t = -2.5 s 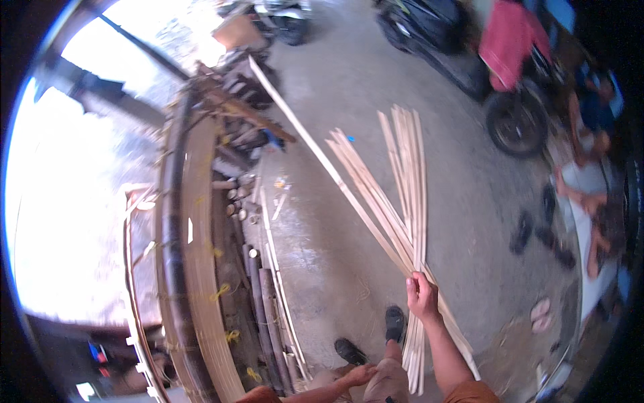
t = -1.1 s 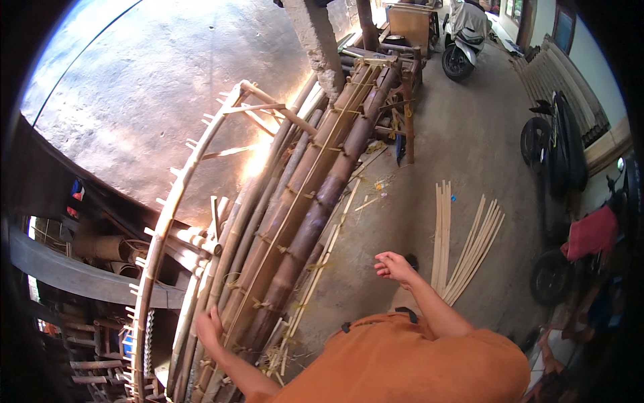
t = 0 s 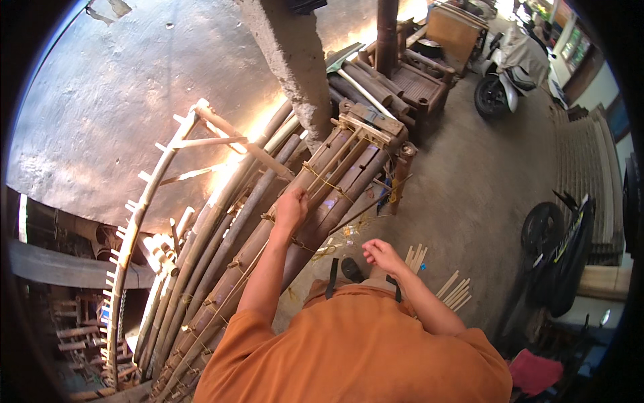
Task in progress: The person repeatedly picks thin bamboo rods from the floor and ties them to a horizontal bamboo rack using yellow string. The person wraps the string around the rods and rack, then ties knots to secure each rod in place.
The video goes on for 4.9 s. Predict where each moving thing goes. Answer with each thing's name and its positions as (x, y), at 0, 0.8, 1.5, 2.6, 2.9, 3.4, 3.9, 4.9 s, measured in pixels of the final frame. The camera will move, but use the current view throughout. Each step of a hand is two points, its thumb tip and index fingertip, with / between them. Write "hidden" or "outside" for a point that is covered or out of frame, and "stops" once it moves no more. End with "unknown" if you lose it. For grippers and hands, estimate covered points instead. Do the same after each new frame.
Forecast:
thin bamboo strip: (252, 268) (270, 245) (256, 253) (294, 227) (293, 227) (225, 303) stops
yellow string: (360, 133) (360, 133) (360, 133) (349, 140) (353, 125) (347, 141) (358, 135) (358, 135)
yellow string: (322, 178) (292, 182) (328, 184) (321, 177) stops
yellow string: (276, 248) (276, 248) (276, 248) (276, 248) (276, 248) (276, 248) (283, 235) (285, 232)
left hand: (305, 199)/(305, 196) (323, 186)/(323, 187) (289, 143)/(296, 145) (356, 149)/(356, 150) (356, 145)/(357, 148) (317, 112)/(320, 116) (265, 213)/(257, 212) (248, 196)/(258, 197)
right hand: (367, 245)/(363, 248) (284, 164)/(296, 164) (392, 156)/(394, 171) (324, 138)/(331, 131) (312, 86)/(315, 93) (386, 190)/(391, 194) (324, 255)/(318, 255) (305, 283)/(312, 282)

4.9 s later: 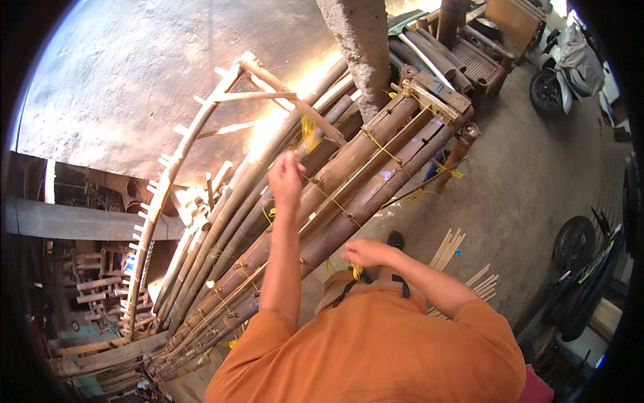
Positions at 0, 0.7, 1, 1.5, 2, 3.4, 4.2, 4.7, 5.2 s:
thin bamboo strip: (257, 272) (241, 289) (245, 283) (275, 252) (275, 252) (275, 252) (234, 288) (257, 267) (257, 267)
yellow string: (250, 279) (241, 245) (247, 250) (288, 249) stops
yellow string: hidden (242, 289) (248, 289) (256, 288) (263, 288) (249, 284) stops
yellow string: hidden (215, 317) (215, 317) (215, 317) hidden hidden (207, 306) (222, 309) (223, 308)
left hand: (294, 157)/(304, 159) (288, 244)/(289, 239) (288, 244)/(292, 239) (255, 198)/(260, 198) (265, 193)/(266, 189) (233, 235)/(236, 231) (228, 295)/(232, 292) (209, 267)/(215, 265) (214, 313)/(212, 306)
right hand: (346, 256)/(353, 256) (252, 244)/(258, 252) (249, 231)/(258, 239) (299, 294)/(305, 290) (294, 303)/(292, 292) (266, 320)/(272, 316) (200, 283)/(210, 286) (242, 334)/(250, 332) (218, 332)/(217, 335)

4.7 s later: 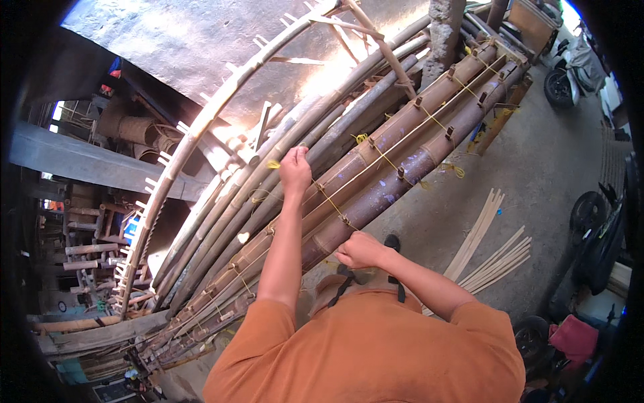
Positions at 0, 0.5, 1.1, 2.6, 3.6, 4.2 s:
yellow string: (243, 279) (243, 279) (243, 279) (236, 297) (246, 278) (245, 277)
left hand: (307, 156)/(311, 159) (283, 238)/(279, 231) (279, 238)/(281, 237) (253, 270)/(249, 266) (221, 234)/(228, 233) (230, 296)/(227, 288)
right hand: (339, 256)/(348, 255) (308, 251)/(302, 258) (285, 292)/(298, 293) (240, 294)/(237, 301) (266, 318)/(276, 317) (227, 316)/(225, 313)

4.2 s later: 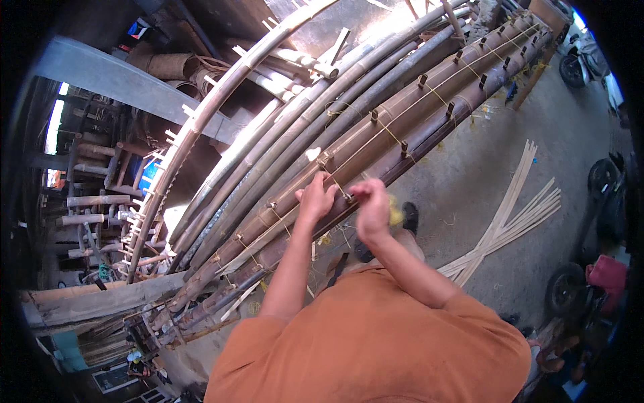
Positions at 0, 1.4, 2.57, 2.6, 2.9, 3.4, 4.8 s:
yellow string: (249, 252) (249, 252) (249, 252) (249, 252) (249, 252) (227, 256) (248, 251)
left hand: (332, 187)/(326, 179) (272, 201)/(270, 194) (261, 175)/(263, 174) (263, 175)/(263, 174) (243, 236)/(240, 231) (255, 244)/(257, 237) (231, 270)/(230, 263)
right hand: (361, 186)/(352, 187) (300, 261)/(294, 262) (300, 285)/(309, 279) (302, 282)/(307, 276) (272, 282)/(269, 280) (217, 238)/(234, 236) (197, 276)/(201, 278)

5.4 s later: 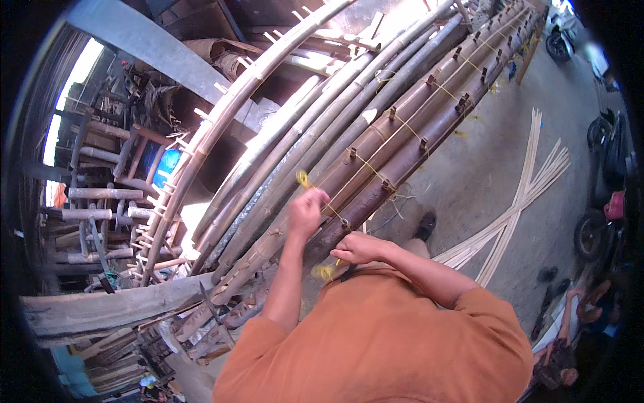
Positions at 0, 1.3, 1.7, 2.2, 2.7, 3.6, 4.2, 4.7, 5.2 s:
thin bamboo strip: hidden (524, 211) (526, 209) (595, 127) hidden (500, 38) (543, 9) (536, 1) (536, 1)
left hand: (317, 189)/(321, 192) (494, 243)/(496, 233) (504, 242)/(499, 236) (512, 194)/(503, 191) (512, 99)/(511, 105) (438, 54)/(427, 57) (525, 14)/(521, 10) stops
right hand: (340, 254)/(348, 255) (501, 223)/(500, 226) (506, 220)/(507, 224) (575, 152)/(574, 154) (543, 38)/(544, 38) (530, 79)/(526, 84) (551, 59)/(548, 60) (541, 33)/(539, 35) outside/(515, 5)

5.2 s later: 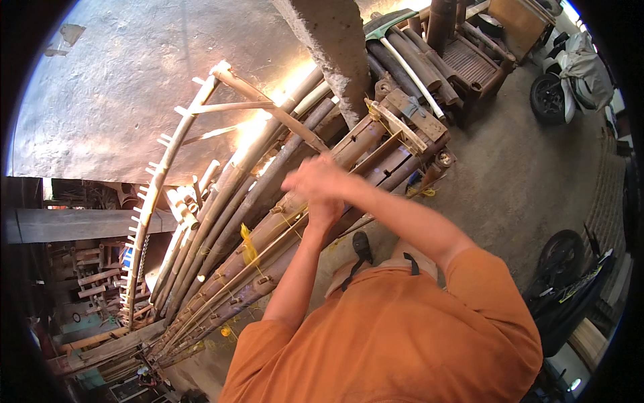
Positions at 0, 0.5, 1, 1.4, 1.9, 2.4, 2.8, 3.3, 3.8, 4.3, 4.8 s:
thin bamboo strip: (277, 242) (276, 242) (276, 242) (338, 202) (336, 187) (326, 192) (250, 267) (250, 267) (252, 257) (271, 242) (271, 242)
yellow string: (392, 131) (392, 131) (392, 131) (409, 116) (377, 137) (377, 133) (386, 141) (390, 131) stops
yellow string: (307, 196) (346, 188) (344, 192) (342, 180) stops
yellow string: (290, 226) (290, 226) (290, 226) (290, 226) (290, 226) (290, 226) (290, 226) (290, 226) (289, 210) (293, 228) (286, 232)
left hand: (338, 185)/(338, 184) (333, 171)/(336, 173) (344, 136)/(340, 135) (389, 149)/(384, 146) (387, 140)/(386, 143) (389, 141)/(389, 147) (348, 101)/(345, 103) (282, 222)/(281, 221) (294, 220)/(300, 221) (264, 171)/(271, 171) (261, 258)/(260, 255)
right hand: (293, 175)/(307, 172) (355, 234)/(365, 237) (407, 183)/(403, 186) (397, 132)/(393, 146) (343, 100)/(349, 114) (404, 166)/(410, 166) (410, 196)/(417, 201) (320, 253)/(314, 259) (259, 187)/(273, 195) (302, 273)/(317, 274) (268, 273)/(263, 275)

